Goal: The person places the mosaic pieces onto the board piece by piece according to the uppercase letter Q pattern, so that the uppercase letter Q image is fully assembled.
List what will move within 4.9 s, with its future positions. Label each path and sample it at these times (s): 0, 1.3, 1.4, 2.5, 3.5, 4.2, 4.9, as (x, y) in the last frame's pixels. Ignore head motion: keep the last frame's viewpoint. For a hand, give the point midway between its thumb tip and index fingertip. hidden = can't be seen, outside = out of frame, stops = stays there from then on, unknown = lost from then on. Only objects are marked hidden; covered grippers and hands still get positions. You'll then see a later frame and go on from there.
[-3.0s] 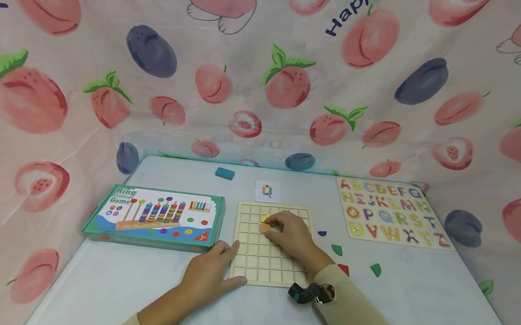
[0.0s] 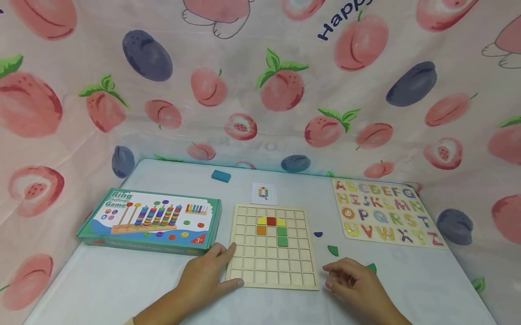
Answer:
orange square tile: hidden (335, 288) (335, 288) (295, 250) (261, 239) stops
right hand: (324, 275) (336, 290) (336, 289) (296, 251) (263, 240) (265, 240) (303, 242)

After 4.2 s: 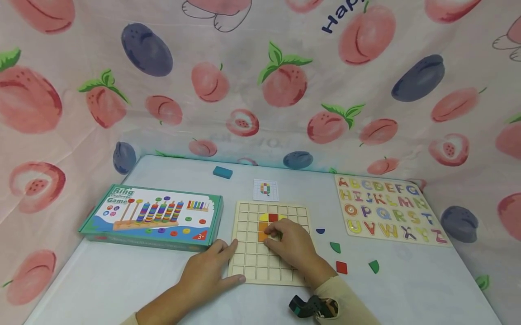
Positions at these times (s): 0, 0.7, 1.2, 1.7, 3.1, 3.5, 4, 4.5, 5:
green quarter-circle tile: (335, 246) (335, 246) (335, 246) (335, 248) (277, 242) (266, 247) stops
right hand: (267, 237) (305, 239) (333, 246) (336, 249) (279, 244) (267, 248) (264, 248) (265, 249) (274, 250)

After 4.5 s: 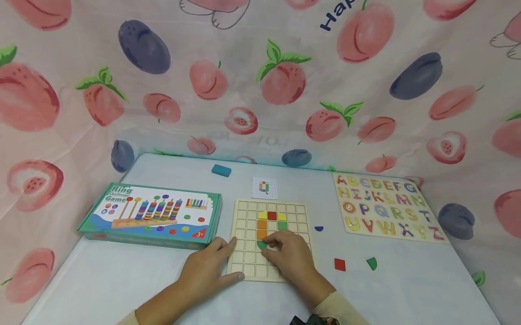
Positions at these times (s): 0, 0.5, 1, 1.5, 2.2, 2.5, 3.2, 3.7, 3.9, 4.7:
red square tile: (340, 265) (340, 265) (340, 264) (339, 264) (339, 264) (337, 263) (310, 250) (287, 248) (278, 247) (273, 247)
right hand: (264, 247) (273, 248) (302, 252) (335, 264) (339, 265) (337, 263) (311, 250) (287, 248) (279, 248) (272, 249)

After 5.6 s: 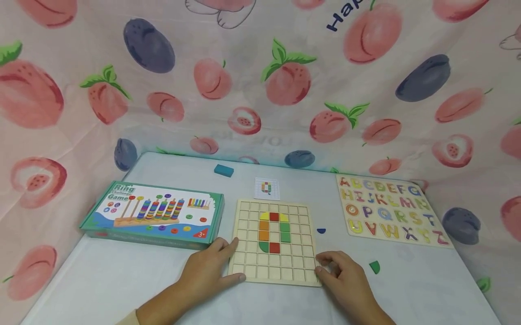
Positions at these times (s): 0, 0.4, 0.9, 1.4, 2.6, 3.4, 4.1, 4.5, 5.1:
green quarter-circle tile: (375, 266) (375, 267) (375, 268) (372, 270) (317, 250) (286, 248) stops
right hand: (317, 262) (358, 269) (374, 268) (372, 269) (315, 250) (284, 250) (285, 250) (307, 234) (323, 231)

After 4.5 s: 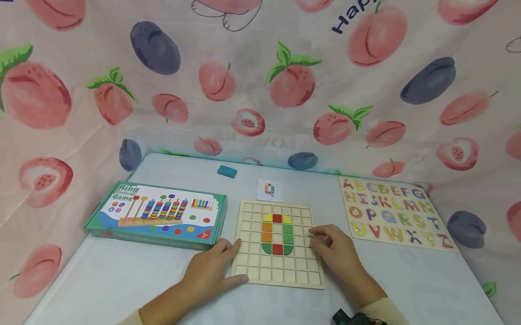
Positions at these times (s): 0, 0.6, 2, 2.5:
dark blue semicircle tile: (324, 233) (324, 233) (289, 261) (288, 259)
right hand: (310, 236) (326, 233) (290, 264) (289, 263)

